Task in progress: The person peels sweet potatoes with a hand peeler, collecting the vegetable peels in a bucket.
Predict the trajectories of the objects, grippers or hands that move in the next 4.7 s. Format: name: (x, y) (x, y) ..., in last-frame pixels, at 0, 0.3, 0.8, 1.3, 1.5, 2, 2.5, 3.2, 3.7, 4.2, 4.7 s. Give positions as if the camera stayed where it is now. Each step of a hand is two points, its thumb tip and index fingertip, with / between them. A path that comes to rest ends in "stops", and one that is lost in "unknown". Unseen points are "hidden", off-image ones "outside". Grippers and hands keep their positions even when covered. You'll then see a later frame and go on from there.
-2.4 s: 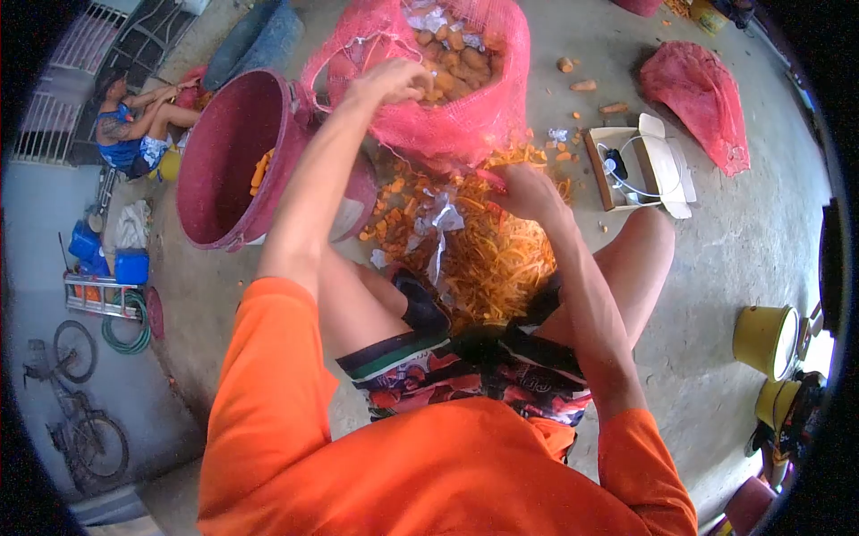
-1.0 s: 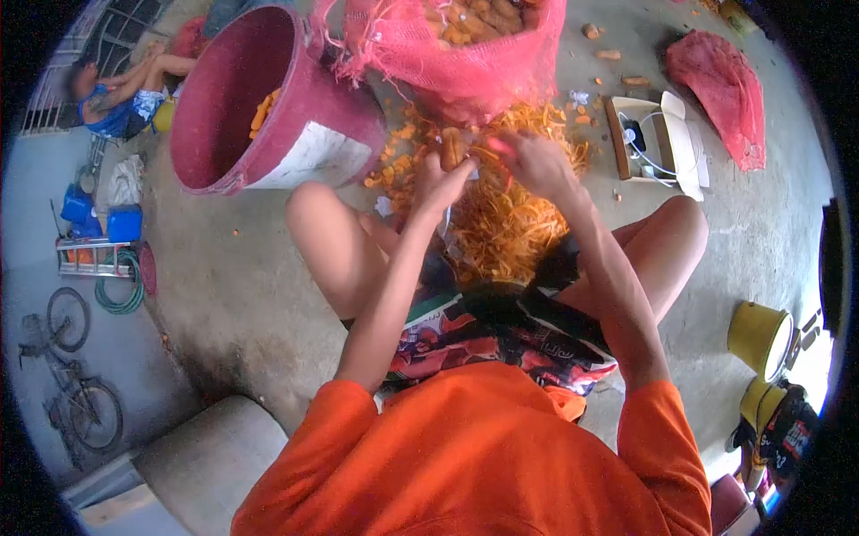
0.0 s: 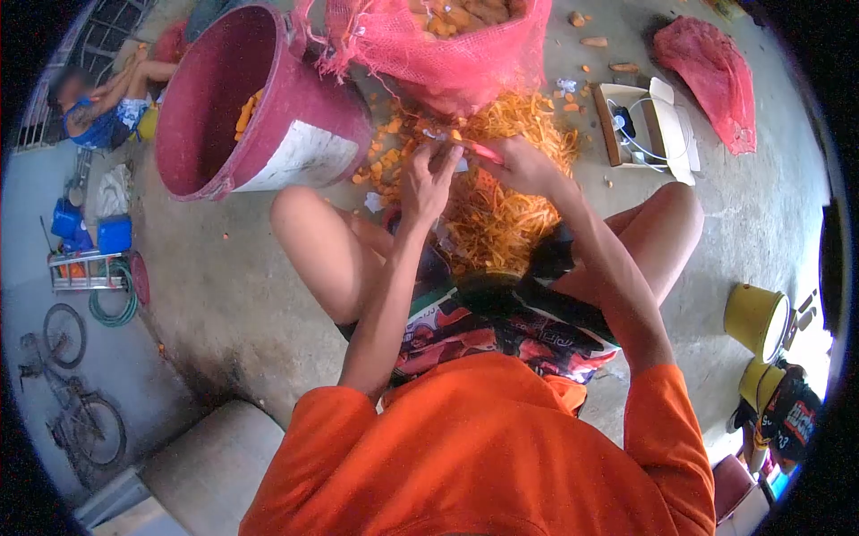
large carrot: (446, 147) (454, 152) (455, 182) (457, 192) (457, 186) stops
red-handled knife: (475, 149) (499, 154) (501, 141) (516, 125) (530, 110) (495, 151) (537, 101) (531, 106) (523, 119) (501, 141) (539, 91)
orange hand peeler: (508, 185) (512, 190) (469, 183) (476, 150) (499, 133) (459, 181) (505, 124) (495, 128) (490, 138) (464, 176) (501, 117)
left hand: (455, 147)/(450, 143) (465, 152)/(454, 145) (454, 146)/(471, 142) (456, 151)/(469, 149) (457, 152)/(475, 153) (447, 146)/(464, 146) stops
right hand: (482, 164)/(482, 155) (503, 175)/(512, 171) (478, 181)/(470, 156) (490, 150)/(484, 134) (499, 143)/(493, 125) (480, 164)/(471, 147) (507, 131)/(504, 115) (500, 135)/(497, 119) (493, 146)/(488, 127) (481, 157)/(475, 136) (503, 126)/(500, 108)

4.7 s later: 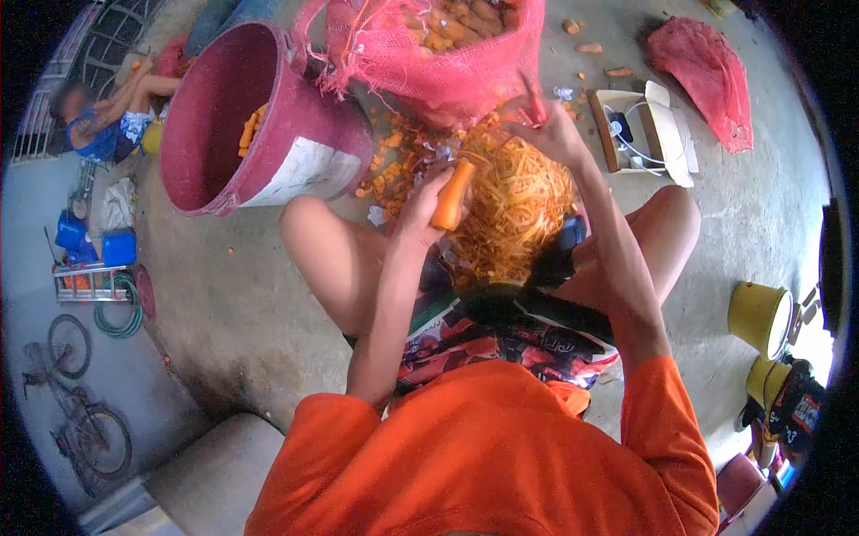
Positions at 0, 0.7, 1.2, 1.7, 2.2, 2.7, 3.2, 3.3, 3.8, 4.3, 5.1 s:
red-handled knife: (534, 103) (534, 107) (502, 155) (522, 120) (532, 104) (522, 119) (498, 155) (523, 116) (534, 109) (502, 161) (494, 162)
orange hand peeler: (498, 130) (497, 132) (467, 192) (484, 140) (500, 128) (490, 140) (463, 193) (488, 137) (497, 139) (463, 196) (460, 196)
right hand: (500, 138)/(497, 121) (498, 137)/(496, 120) (479, 180)/(471, 162) (494, 147)/(492, 127) (502, 131)/(500, 113) (492, 151)/(489, 133) (475, 184)/(467, 168) (492, 152)/(488, 136) (498, 139)/(491, 123) (472, 185)/(464, 172) (473, 182)/(460, 168)

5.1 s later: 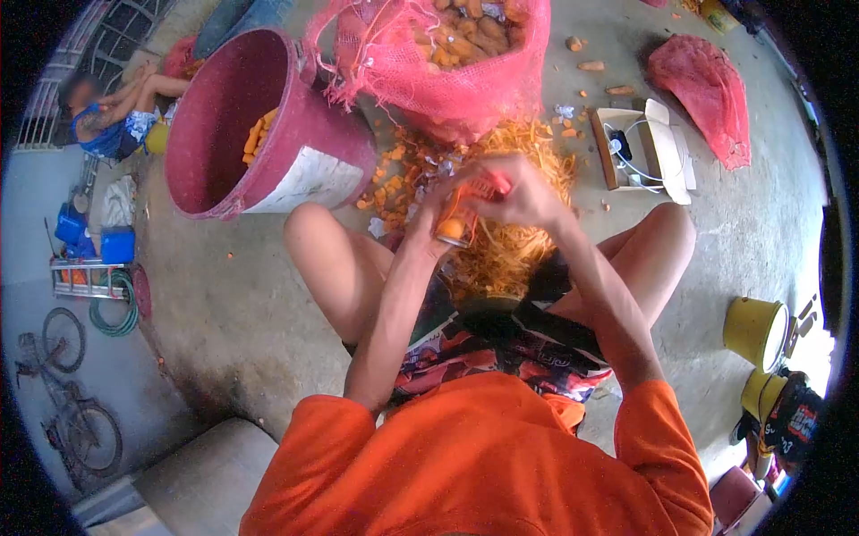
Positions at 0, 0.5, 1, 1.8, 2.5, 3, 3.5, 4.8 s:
large carrot: (454, 218) (458, 217) (459, 200) (441, 173) (443, 189) (459, 220) (428, 203) (428, 207)
red-handled knife: (497, 180) (527, 134) (558, 111) (469, 175) (514, 150) hidden hidden (446, 205)
orange hand peeler: (463, 212) (493, 158) (527, 135) (483, 217) (520, 188) (460, 163) (416, 154) (410, 158)
left hand: (447, 173)/(466, 171) (456, 183)/(473, 184) (443, 172)/(465, 173) (445, 171)/(437, 169) (450, 198)/(447, 177) (444, 170)/(470, 178) (400, 163)/(425, 162) (398, 163)/(421, 171)
right hand: (476, 198)/(464, 184) (498, 155)/(493, 144) (523, 130)/(525, 117) (470, 193)/(466, 174) (515, 164)/(530, 167) (480, 140)/(478, 127) (451, 222)/(450, 184) (446, 239)/(455, 197)

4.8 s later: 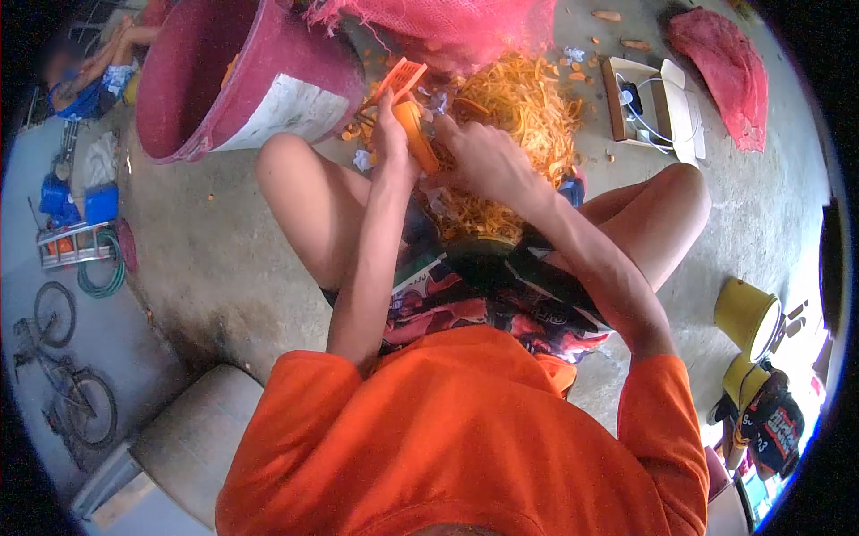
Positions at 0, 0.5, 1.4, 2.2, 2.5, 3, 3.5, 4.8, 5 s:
large carrot: (416, 137) (407, 129) (408, 122) (396, 128) (409, 117) (419, 112) (433, 111) (407, 113) (402, 117)
red-handled knife: (438, 134) (429, 132) (430, 120) (434, 147) (449, 130) (486, 143) hidden (441, 141) (449, 128)
orange hand peeler: (397, 82) (388, 81) (382, 67) (369, 84) (392, 77) (402, 94) (442, 69) (402, 82) (387, 89)
left hand: (383, 87)/(409, 96) (372, 89)/(400, 93) (357, 79)/(394, 82) (349, 96)/(381, 97) (373, 83)/(403, 91) (421, 105)/(413, 113) (413, 87)/(445, 89) (400, 92)/(416, 98) (386, 102)/(403, 101)
right hand: (435, 173)/(447, 126) (428, 169)/(444, 134) (444, 148)/(451, 115) (434, 168)/(441, 141) (448, 151)/(458, 133) (497, 145)/(480, 131) (444, 152)/(465, 74) (424, 149)/(445, 135) (422, 143)/(432, 146)

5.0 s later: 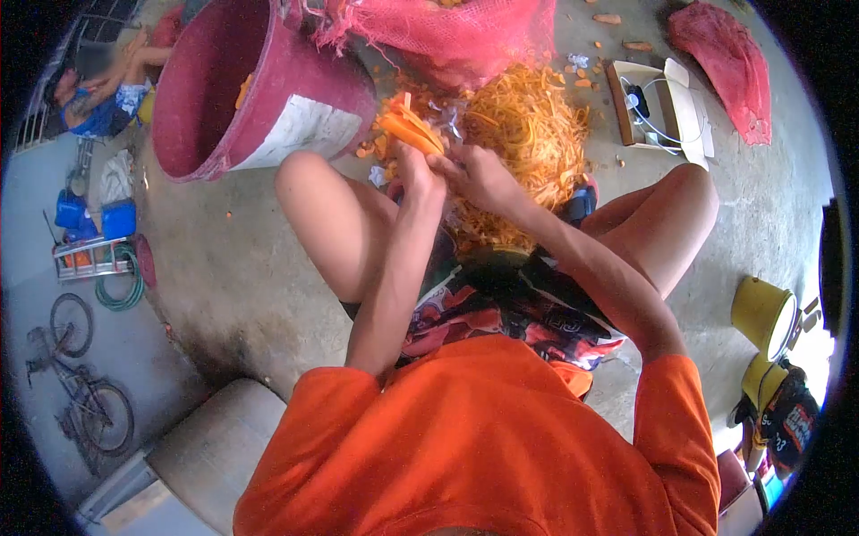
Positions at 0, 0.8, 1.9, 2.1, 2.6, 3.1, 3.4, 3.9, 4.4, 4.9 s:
large carrot: (413, 134) (482, 147) hidden hidden hidden hidden hidden hidden hidden hidden
small carrot: hidden hidden outside outside (414, 89) (443, 103) (445, 128) (446, 125) (455, 127) (459, 135)
red-handled knife: (458, 144) (487, 83) (569, 26) (554, 30) (468, 98) (478, 113) (507, 105) (540, 59) (537, 59) (532, 67)
orange hand peeler: (397, 107) (525, 146) (553, 51) (536, 57) (466, 134) (471, 150) (508, 137) (492, 105) (491, 102) (484, 115)
left hand: (397, 120)/(414, 118) (466, 114)/(474, 112) outside outside (428, 96)/(418, 81) (455, 112)/(436, 102) (455, 143)/(442, 131) (458, 134)/(459, 101) (461, 150)/(464, 103) (469, 163)/(461, 104)
right hand: (433, 160)/(443, 161) (476, 95)/(468, 79) (558, 30)/(561, 27) (544, 38)/(551, 36) (474, 112)/(465, 89) (481, 129)/(471, 106) (504, 121)/(505, 107) (496, 97)/(498, 78) (495, 96)/(498, 78) (488, 109)/(484, 87)

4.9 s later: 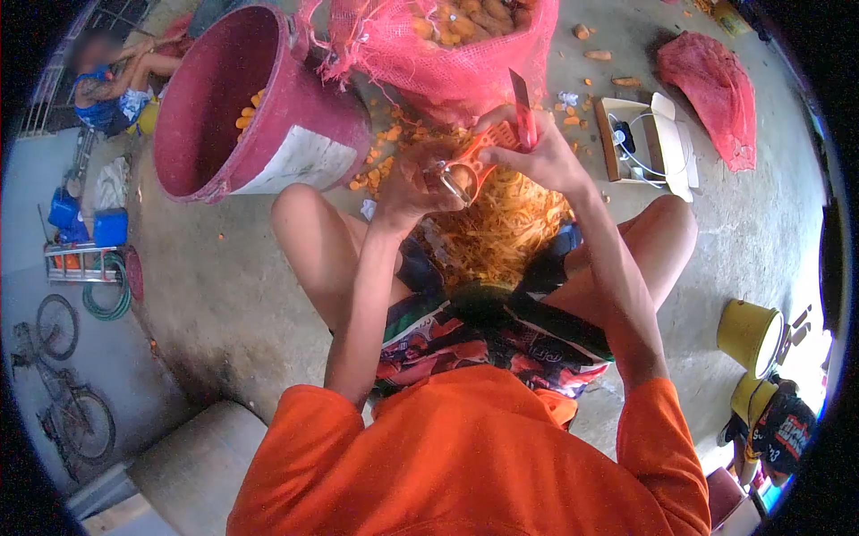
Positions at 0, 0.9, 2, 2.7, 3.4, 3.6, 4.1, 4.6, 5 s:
small carrot: (454, 177) (453, 177) (452, 179) (450, 181) (452, 177) (449, 170) (433, 155) (428, 163) (410, 190)
red-handled knife: (525, 114) (524, 117) (530, 114) (559, 91) (535, 108) (541, 110) (471, 156) (467, 163) (510, 155)
orange hand peeler: (478, 159) (477, 160) (476, 161) (502, 125) (478, 151) (485, 158) (461, 193) (460, 196) (510, 192)
left hand: (462, 204)/(456, 147) (457, 203)/(446, 142) (456, 211)/(443, 143) (451, 216)/(445, 144) (450, 206)/(441, 140) (451, 203)/(442, 140) (448, 155)/(442, 150) (445, 162)/(435, 152) (404, 197)/(415, 182)
right hand: (482, 153)/(479, 132) (488, 141)/(485, 125) (484, 154)/(479, 129) (505, 120)/(506, 100) (492, 135)/(486, 118) (492, 143)/(487, 124) (470, 175)/(474, 159) (464, 170)/(466, 159) (501, 174)/(521, 169)

